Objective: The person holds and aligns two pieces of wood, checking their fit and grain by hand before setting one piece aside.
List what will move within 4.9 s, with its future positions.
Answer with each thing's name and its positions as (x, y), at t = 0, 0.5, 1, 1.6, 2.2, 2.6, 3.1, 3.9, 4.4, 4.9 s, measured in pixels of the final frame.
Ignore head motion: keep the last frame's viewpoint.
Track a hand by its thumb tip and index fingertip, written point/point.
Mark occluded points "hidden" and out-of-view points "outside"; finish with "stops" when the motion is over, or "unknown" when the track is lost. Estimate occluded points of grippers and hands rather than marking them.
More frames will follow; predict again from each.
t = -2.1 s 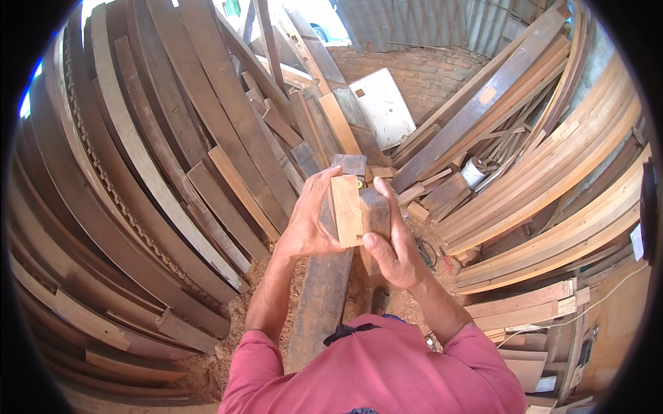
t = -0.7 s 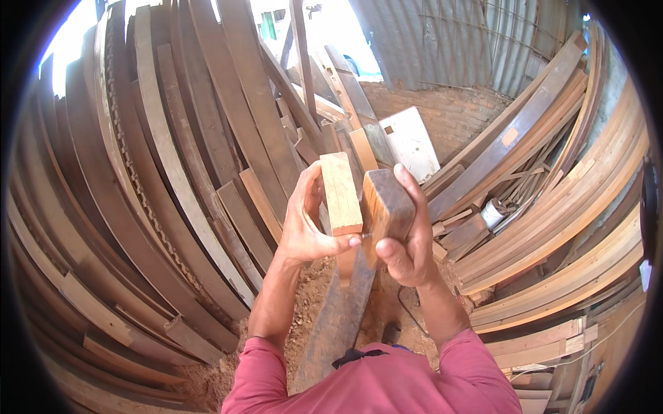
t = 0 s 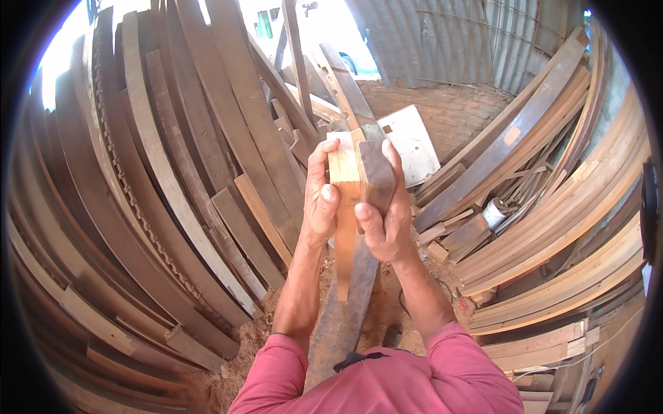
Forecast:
long light wooden plank: (346, 207) (345, 196) (350, 199) (360, 208) (354, 303) (352, 302) (366, 279) (374, 268) (378, 246) (391, 213)
small dark wooden block: (375, 178) (372, 174) (400, 150) (382, 214) (370, 308) (370, 294) (380, 292) (388, 320) (401, 247) (416, 207)
left hand: (325, 188)/(338, 141) (329, 173)/(335, 132) (342, 191)/(333, 143) (356, 277)/(347, 239) (327, 351)/(330, 345) (332, 341)/(351, 349) (346, 308)/(371, 316) (358, 281)/(382, 287) (383, 290)/(373, 243) (398, 241)/(383, 178)
right hand: (358, 211)/(388, 148) (355, 196)/(383, 139) (402, 155)/(411, 115) (383, 206)/(375, 199) (367, 287)/(355, 293) (368, 281)/(358, 284) (375, 290)/(381, 276) (380, 325)/(395, 296) (392, 260)/(409, 218) (409, 222)/(423, 182)

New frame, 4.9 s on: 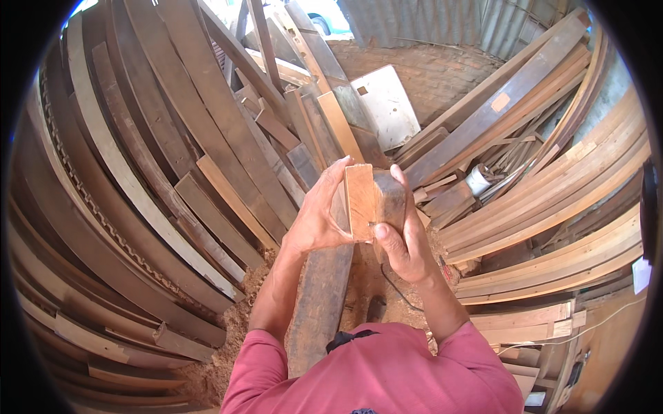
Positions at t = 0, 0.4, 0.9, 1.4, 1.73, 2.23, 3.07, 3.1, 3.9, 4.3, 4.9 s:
long light wooden plank: (359, 203) (387, 194) (386, 146) (385, 148) (336, 153) (289, 203) (301, 215) (300, 217) (281, 238) (306, 236) (311, 229)
small dark wooden block: (388, 202) (414, 146) (420, 144) (402, 79) (394, 123) (333, 162) (328, 105) (335, 112) (316, 208) (330, 181) (314, 93)
left hand: (369, 235)/(347, 160) (382, 226)/(378, 153) (396, 189)/(373, 108) (389, 191)/(373, 111) (354, 192)/(312, 119) (295, 173)/(253, 115) (281, 204)/(276, 134) (278, 202)/(274, 135) (277, 221)/(253, 146) (284, 207)/(276, 140) (298, 198)/(286, 142)
right hand: (379, 223)/(397, 167) (417, 144)/(420, 116) (412, 156)/(422, 112) (395, 95)/(405, 66) (398, 116)/(395, 94) (337, 204)/(343, 122) (331, 127)/(352, 56) (341, 135)/(358, 66) (311, 246)/(331, 168) (308, 229)/(347, 132) (308, 121)/(337, 47)

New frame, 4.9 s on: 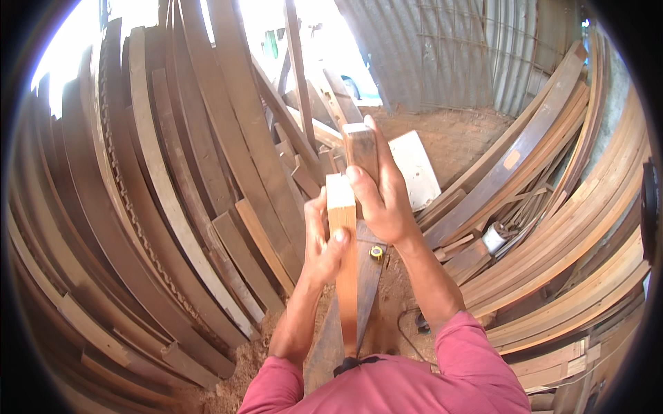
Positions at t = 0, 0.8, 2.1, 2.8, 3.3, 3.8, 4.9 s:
long light wooden plank: (347, 259) (382, 226) (376, 322) (369, 312) (381, 305) (384, 303) (377, 307)
small dark wooden block: (360, 157) (396, 175) (393, 306) (385, 314) (412, 348) (418, 343) (403, 349)
left hand: (342, 231)/(332, 192) (391, 270)/(359, 199) (363, 372)/(377, 307) (356, 340)/(371, 342) (372, 336)/(389, 331) (377, 332)/(399, 330) (369, 345)/(391, 342)
right hand: (356, 176)/(376, 126) (393, 190)/(399, 154) (387, 292)/(372, 287) (380, 309)/(374, 309) (408, 343)/(406, 327) (412, 343)/(413, 320) (397, 352)/(402, 329)

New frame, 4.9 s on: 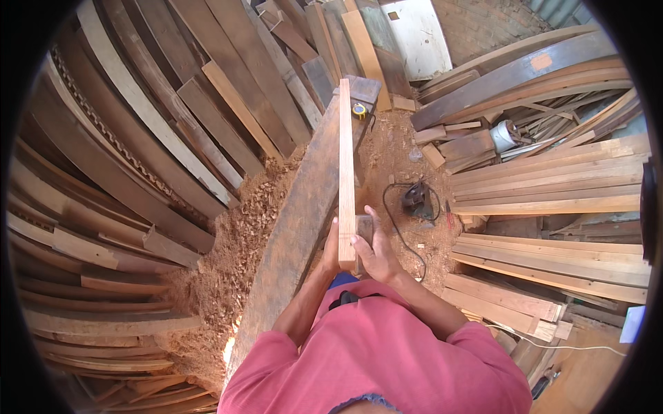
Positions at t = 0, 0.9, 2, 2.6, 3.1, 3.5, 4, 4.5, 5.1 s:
long light wooden plank: (347, 174) (326, 163) (324, 179) (320, 199) (235, 282) (191, 258) (169, 197) (185, 215) (145, 298)
small dark wooden block: (364, 234) (339, 221) (365, 175) (302, 191) (242, 232) (183, 220) (88, 174) (65, 212) (94, 262)
left hand: (332, 218)/(360, 219) (315, 251)/(306, 229) (348, 201)/(330, 193) (301, 235)/(306, 236) (224, 300)/(219, 302) (169, 296)/(160, 272) (145, 211)/(120, 230) (157, 242)/(132, 261) (164, 279)/(117, 331)
right hand: (354, 236)/(368, 207) (332, 212)/(338, 204) (354, 177)/(354, 175) (292, 193)/(289, 194) (232, 235)/(226, 236) (182, 227)/(160, 221) (113, 193)/(78, 159) (70, 223)/(49, 204) (81, 267)/(60, 262)

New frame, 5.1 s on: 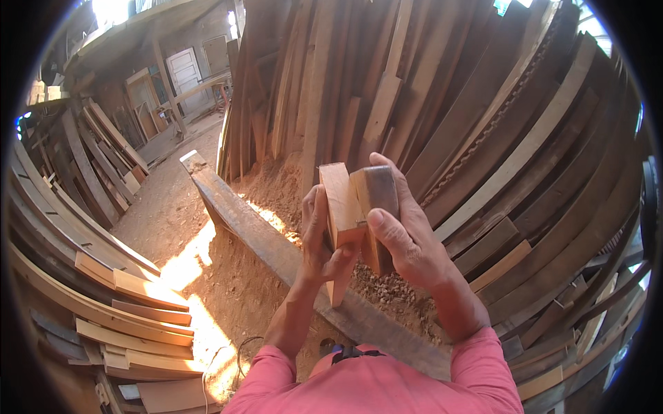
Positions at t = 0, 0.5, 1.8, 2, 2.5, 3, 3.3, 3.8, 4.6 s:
long light wooden plank: (343, 228) (323, 220) (314, 267) (311, 281) (300, 290) (297, 287) (292, 288) (275, 294) (234, 302)
small dark wooden block: (375, 207) (374, 204) (348, 274) (340, 285) (336, 327) (341, 344) (359, 322) (366, 326) (244, 280)
left hand: (354, 251)/(320, 185) (322, 226)/(298, 169) (327, 321)/(318, 291) (307, 305)/(324, 297) (304, 321)/(328, 315) (295, 318)/(321, 316) (291, 318)/(312, 322) (269, 333)/(292, 341) (223, 345)/(241, 349)
right hand: (373, 208)/(378, 153) (381, 192)/(376, 174) (350, 268)/(330, 272) (340, 284)/(331, 285) (332, 328)/(331, 303) (339, 345)/(336, 317) (360, 319)/(356, 311) (367, 324)/(365, 320) (245, 273)/(236, 280)

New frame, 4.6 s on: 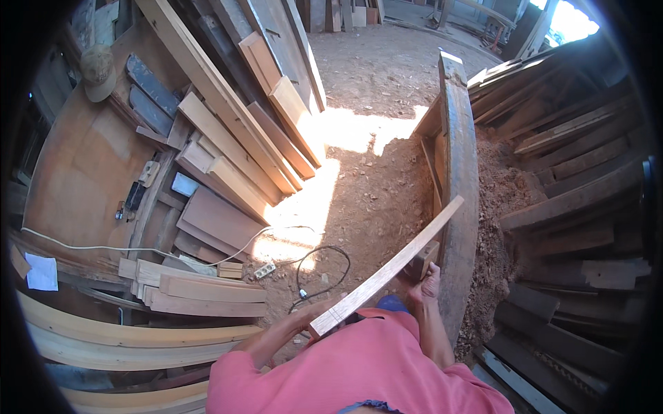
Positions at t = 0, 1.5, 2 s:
long light wooden plank: (392, 268) (320, 153) (304, 126)
small dark wooden block: (422, 263) (409, 157) (406, 154)
left hand: (338, 295)/(348, 313) (309, 159)/(320, 160) (282, 130)/(289, 134)
right hand: (431, 261)/(415, 251) (412, 156)/(404, 158) (406, 153)/(400, 155)

